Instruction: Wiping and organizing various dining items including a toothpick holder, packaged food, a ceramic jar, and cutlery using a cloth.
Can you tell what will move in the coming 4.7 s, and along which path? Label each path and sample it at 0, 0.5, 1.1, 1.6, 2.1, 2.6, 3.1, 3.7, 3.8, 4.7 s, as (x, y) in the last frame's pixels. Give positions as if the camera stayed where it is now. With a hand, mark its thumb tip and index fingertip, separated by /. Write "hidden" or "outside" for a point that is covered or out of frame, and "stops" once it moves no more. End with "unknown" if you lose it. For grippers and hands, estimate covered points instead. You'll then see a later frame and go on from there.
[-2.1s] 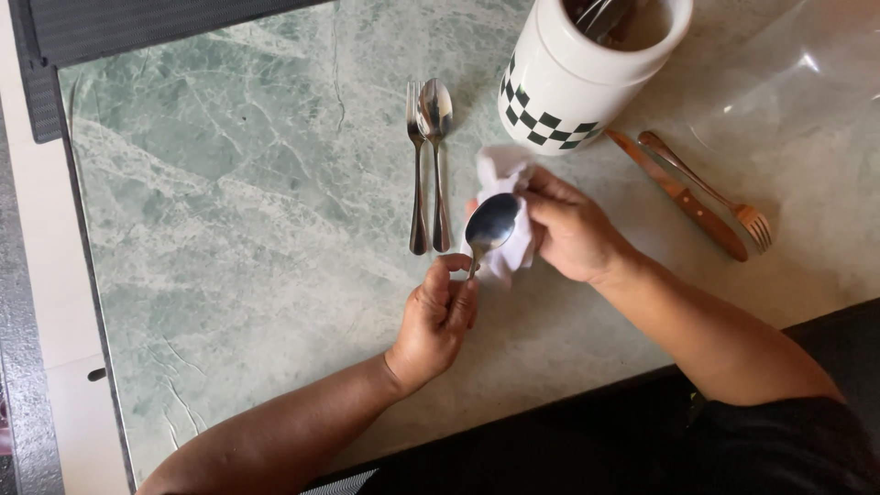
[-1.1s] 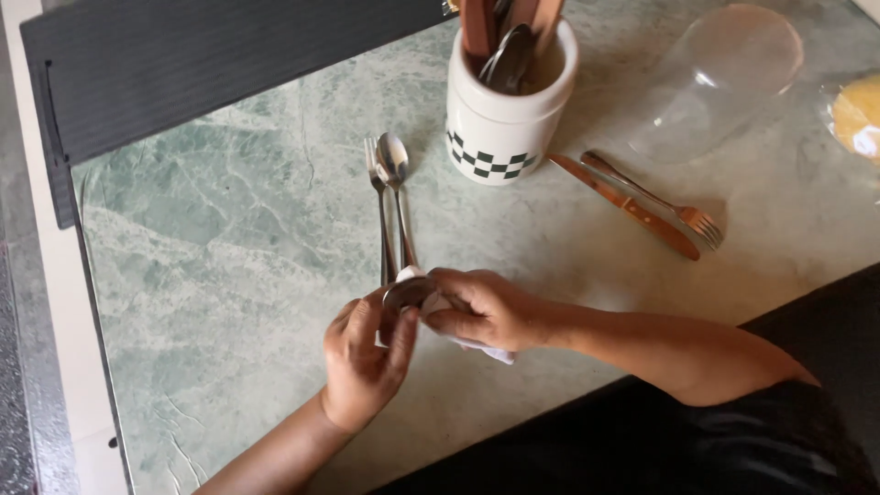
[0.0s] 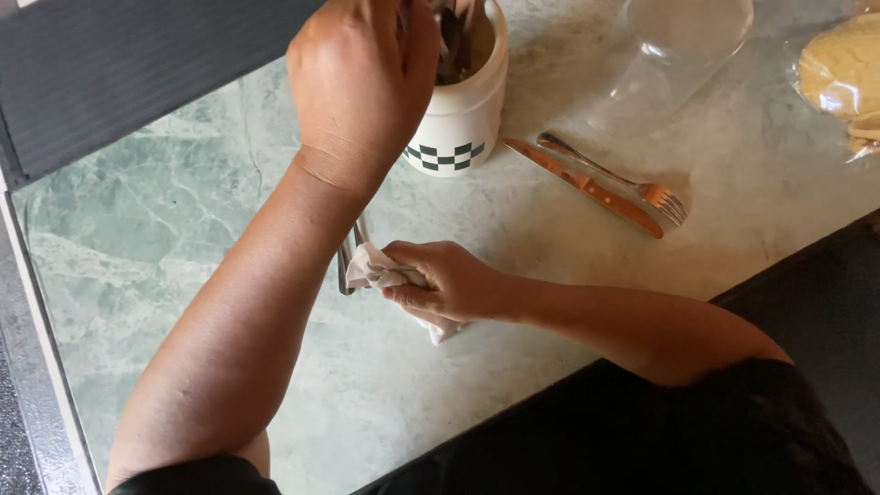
metal spoon: (360, 228) (360, 228) (360, 228) (359, 208) (331, 208) (391, 288) (383, 278) (386, 281) (388, 283) (404, 277)
white cloth: (392, 282) (400, 285) (441, 214) (440, 218) (441, 216) (403, 243) (439, 218) (393, 234) (373, 259) (413, 303)
left hand: (414, 9)/(402, 27) (419, 51)/(424, 35) (357, 187)/(334, 195) (360, 223)/(351, 231) (332, 230)/(333, 233) (387, 300)/(380, 293) (389, 295)/(379, 294) (388, 293)/(396, 299) (390, 293)/(398, 299) (390, 309)/(340, 266)
right hand: (385, 298)/(378, 273) (388, 298)/(379, 273) (432, 213)/(438, 181) (431, 211)/(438, 175) (446, 201)/(445, 173) (406, 224)/(387, 216) (436, 191)/(427, 177) (404, 238)/(396, 239) (392, 251)/(378, 249) (403, 273)/(393, 275)

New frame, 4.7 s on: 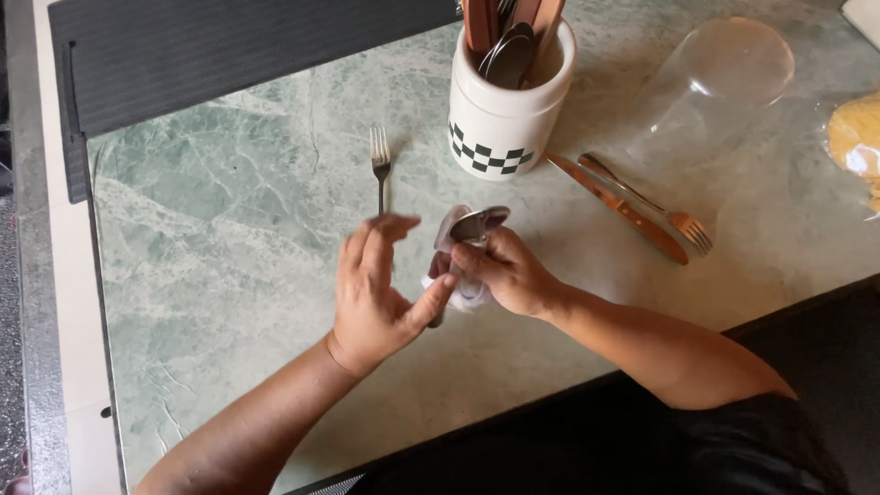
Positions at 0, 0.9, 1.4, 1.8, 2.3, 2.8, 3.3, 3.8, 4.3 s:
metal spoon: (457, 256) (532, 18) hidden hidden hidden hidden hidden hidden hidden
metal fork: (381, 193) (381, 193) (381, 193) (381, 193) (374, 200) (373, 196) (431, 238) (448, 232) (438, 221)
white cloth: (461, 282) (447, 274) (446, 272) (448, 269) (470, 232) (477, 212) (449, 187) (540, 164) (538, 163)
left hand: (451, 274)/(414, 228) outside unknown
right hand: (456, 252)/(443, 255) (426, 262)/(426, 257) (423, 267)/(423, 255) (426, 262)/(424, 254) (465, 206)/(466, 192) (479, 194)/(485, 171) (467, 204)/(465, 193) (540, 150)/(540, 137) (561, 132)/(541, 122)

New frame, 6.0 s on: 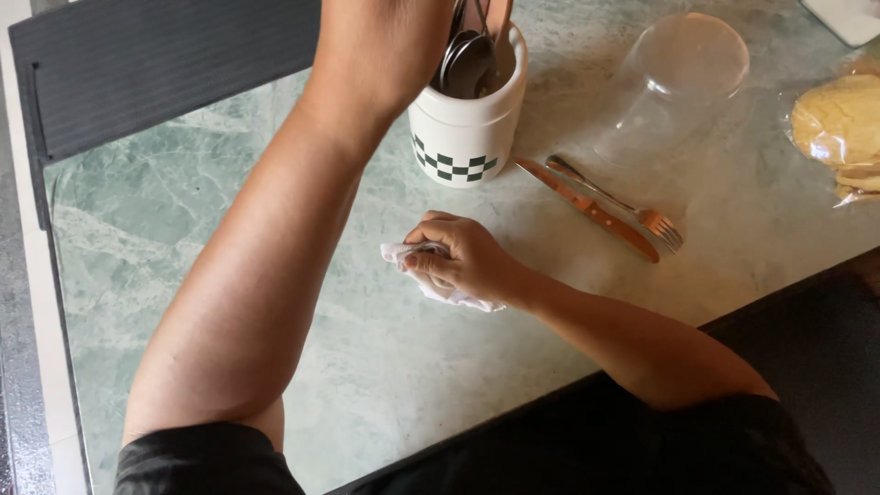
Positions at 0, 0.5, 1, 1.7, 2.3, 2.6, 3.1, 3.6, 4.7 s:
metal fork: (615, 199) (615, 199) (615, 199) (612, 209) (500, 192) (398, 251) (404, 273) (404, 270) (406, 260)
white cloth: (429, 275) (417, 255) (417, 249) (445, 296) (459, 288) (446, 233) (448, 221) (449, 211) (399, 284)
right hand: (406, 263)/(407, 256) (408, 262)/(410, 257) (407, 259)/(410, 252) (426, 247)/(436, 249) (408, 243)/(408, 235) (452, 203)/(452, 178) (458, 194)/(460, 183) (464, 205)/(464, 193) (399, 274)/(397, 272)

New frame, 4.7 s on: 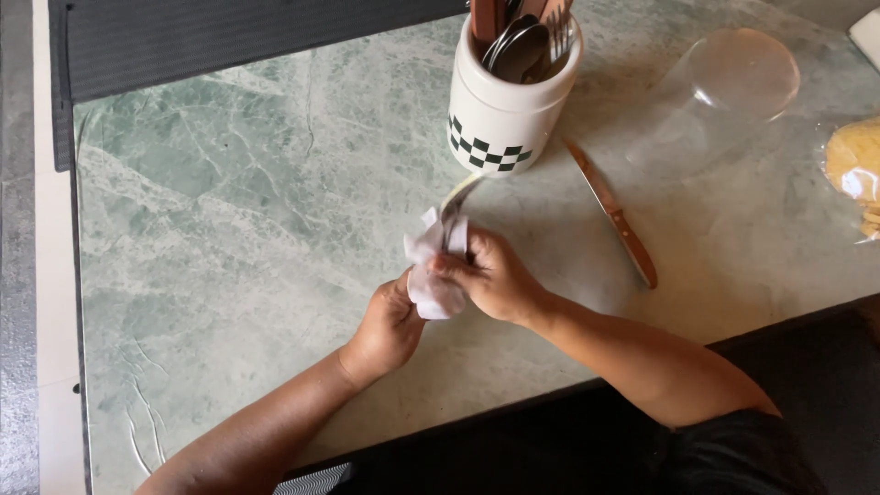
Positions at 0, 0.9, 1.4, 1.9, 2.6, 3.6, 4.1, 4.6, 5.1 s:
metal fork: (444, 241) (513, 42) outside hidden hidden hidden hidden hidden hidden
wooden-handled knife: (613, 214) (613, 214) (613, 214) (613, 214) (613, 214) (559, 163) (377, 220) (404, 228) (239, 166)
white cloth: (435, 264) (456, 271) (453, 276) (461, 276) (459, 305) (446, 312) (461, 241) (424, 274) (427, 267)
left hand: (433, 291)/(448, 285) outside outside unknown
right hand: (436, 254)/(433, 252) (430, 252)/(449, 244) (423, 254)/(452, 248) (426, 256)/(441, 244) (423, 268)/(435, 252) (422, 264)/(428, 247) (463, 199)/(456, 196) (427, 250)/(435, 224) (421, 267)/(420, 243)

